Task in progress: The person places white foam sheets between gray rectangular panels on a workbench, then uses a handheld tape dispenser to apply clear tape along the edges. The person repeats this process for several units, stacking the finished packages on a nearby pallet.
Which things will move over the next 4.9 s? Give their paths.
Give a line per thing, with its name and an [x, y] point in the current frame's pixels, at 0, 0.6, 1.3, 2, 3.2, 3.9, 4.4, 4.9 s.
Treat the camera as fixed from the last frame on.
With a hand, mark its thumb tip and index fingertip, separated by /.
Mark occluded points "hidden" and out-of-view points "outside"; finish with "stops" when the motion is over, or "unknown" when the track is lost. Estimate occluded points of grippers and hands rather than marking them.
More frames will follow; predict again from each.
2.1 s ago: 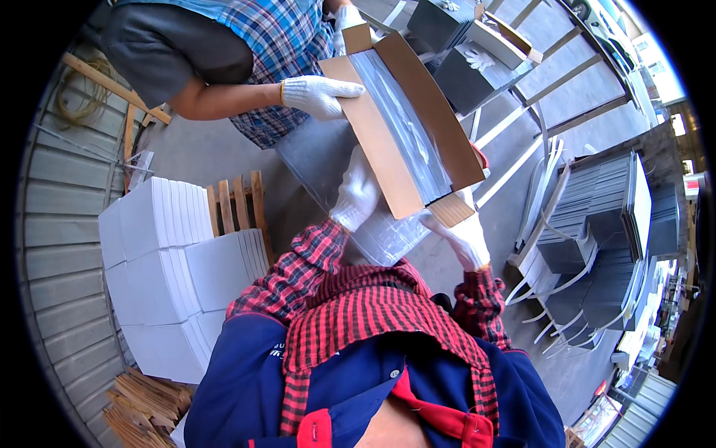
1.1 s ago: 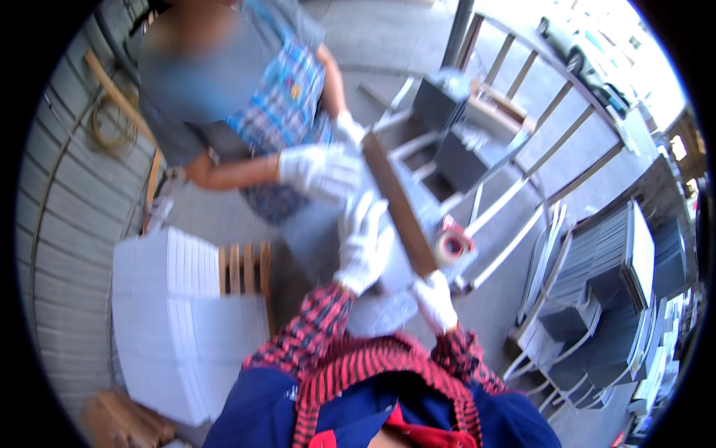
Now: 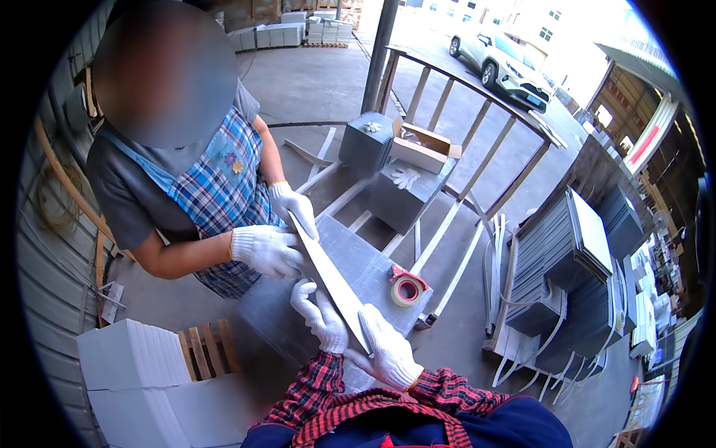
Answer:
white cardboard box: [328, 286] [329, 280] [327, 282] [332, 288] [337, 297] [343, 297] [323, 299] [320, 297]
red tape dispenser: [407, 288] [407, 288] [407, 288] [407, 288] [397, 296] [437, 313] [402, 283] [399, 285]
left hand: [321, 292]/[313, 287] [328, 303]/[361, 287] [344, 335]/[367, 313] [337, 336]/[366, 311] [319, 332]/[350, 315] [352, 336]/[372, 306] [387, 321]/[376, 291] [379, 316]/[372, 288]
right hand: [351, 349]/[365, 312] [345, 350]/[355, 315] [354, 351]/[360, 323] [388, 336]/[387, 316] [406, 305]/[409, 306] [440, 325]/[439, 323] [401, 301]/[408, 290] [439, 304]/[451, 274]

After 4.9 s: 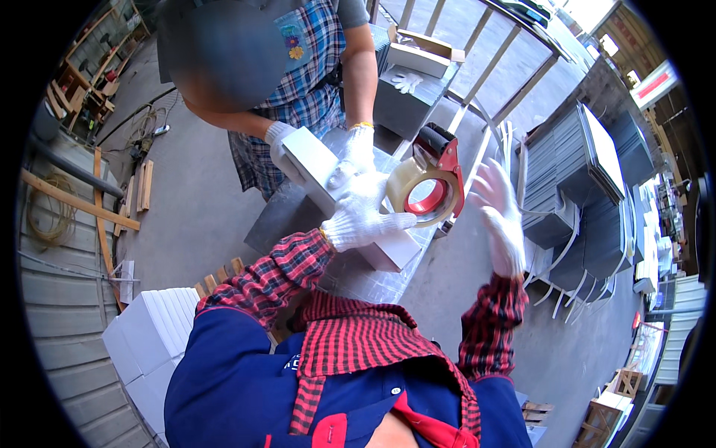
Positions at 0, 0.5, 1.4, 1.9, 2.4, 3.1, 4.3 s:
white cardboard box: [347, 202] [337, 209] [337, 209] [337, 209] [337, 209] [337, 209] [333, 179]
red tape dispenser: [426, 183] [437, 182] [445, 201] [473, 191] [486, 211] [457, 250] [324, 190]
left hand: [409, 220]/[395, 189] [421, 171]/[391, 134] [398, 168]/[402, 120] [385, 153]/[405, 162] [426, 144]/[438, 202] [375, 185]/[385, 185] [296, 159]/[303, 152]
right hand: [477, 199]/[482, 168] [451, 189]/[456, 159] [455, 204]/[467, 171] [489, 197]/[502, 159] [497, 214]/[512, 176] [475, 287]/[483, 239] [350, 244]/[347, 203]

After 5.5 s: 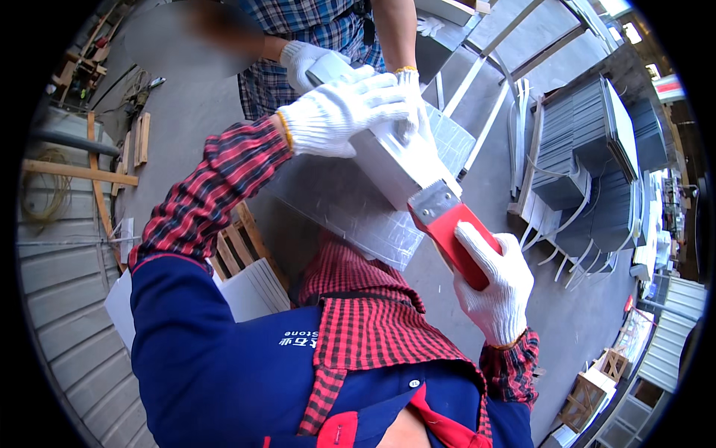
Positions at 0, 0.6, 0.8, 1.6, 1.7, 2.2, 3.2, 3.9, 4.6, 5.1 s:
white cardboard box: [386, 146] [390, 147] [409, 155] [404, 150] [396, 148] [399, 155] [385, 125] [370, 146] [368, 155] [369, 170]
red tape dispenser: [453, 235] [486, 276] [486, 280] [461, 293] [459, 294] [656, 197] [440, 144] [464, 126] stops
left hand: [361, 138]/[412, 109] [402, 171]/[445, 158] [406, 173]/[451, 161] [447, 199]/[457, 194] [441, 196]/[453, 194] [422, 206]/[434, 203] [440, 171]/[416, 137] [402, 181]/[347, 192] [368, 199]/[356, 198] [372, 212]/[357, 213]
right hand: [464, 272]/[466, 230] [486, 295]/[490, 269] [478, 298]/[484, 275] [452, 286]/[451, 280] [456, 288]/[451, 283] [657, 209]/[656, 194] [439, 148]/[431, 135] [433, 156]/[428, 145] [421, 124]/[422, 126] [416, 125]/[410, 136]

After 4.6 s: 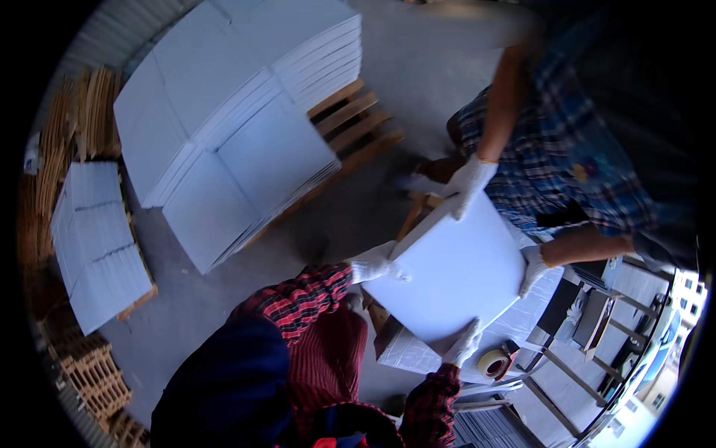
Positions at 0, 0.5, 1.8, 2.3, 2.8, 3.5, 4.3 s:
white cardboard box: [450, 272] [438, 277] [318, 192] [298, 181] [284, 159] stops
left hand: [402, 275]/[402, 258] [389, 283]/[387, 262] [216, 196]/[208, 185] [222, 200]/[213, 187] [215, 194]/[208, 183] [267, 224]/[270, 220] [345, 317]/[347, 310]
right hand: [480, 320]/[477, 317] [481, 318]/[467, 307] [353, 226]/[352, 227] [333, 212]/[333, 215] [292, 240]/[314, 234] [243, 350]/[246, 348] [307, 395]/[309, 389]

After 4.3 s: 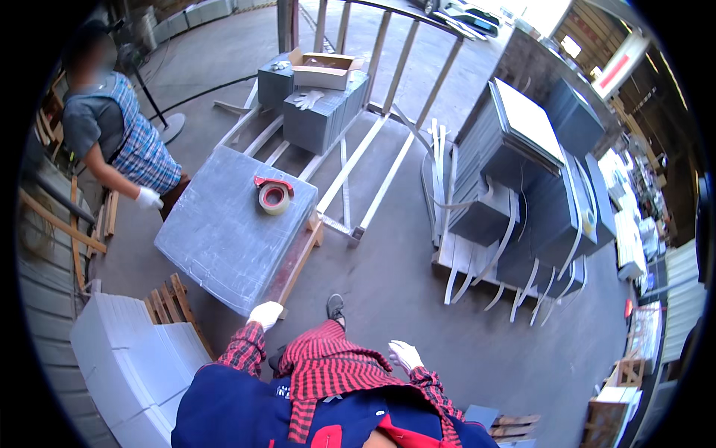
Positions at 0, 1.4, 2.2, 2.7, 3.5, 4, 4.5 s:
red tape dispenser: [273, 194] [208, 295] [216, 279] stops
loose white work glove: [308, 100] [308, 100] [308, 100] [301, 101] [310, 118] [300, 116] [318, 140]
left hand: [279, 310]/[279, 309] [227, 294]/[221, 299] [264, 172]/[247, 167] [251, 180]/[232, 173] [252, 179]/[234, 172] [251, 178]/[234, 173] [253, 171]/[244, 167]
right hand: [389, 348]/[388, 346] [423, 208]/[421, 212] [379, 152]/[384, 148] [318, 110]/[306, 105] [323, 118]/[313, 113] [308, 119]/[301, 120] [317, 144]/[316, 148]

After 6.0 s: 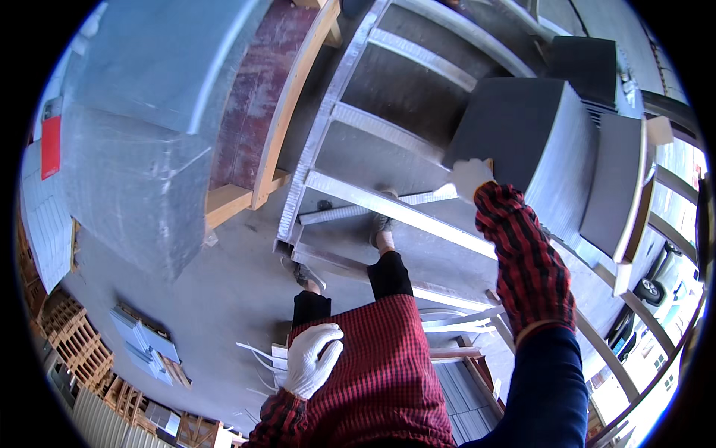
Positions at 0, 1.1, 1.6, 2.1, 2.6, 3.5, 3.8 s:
loose white work glove: [464, 179] [585, 152] stops
gray square panel: [503, 134] [505, 127] [505, 125] [506, 126] [483, 121] [239, 436] [190, 421]
left hand: [341, 344]/[340, 335] [198, 222]/[175, 200] [200, 224]/[176, 201] [204, 224]/[182, 201] [202, 220]/[181, 203] [94, 327]/[148, 315] [75, 332]/[117, 318]
right hand: [461, 179]/[457, 179] [508, 156]/[538, 160] [504, 152]/[532, 156] [506, 150]/[531, 155] [481, 121]/[488, 130] outside outside

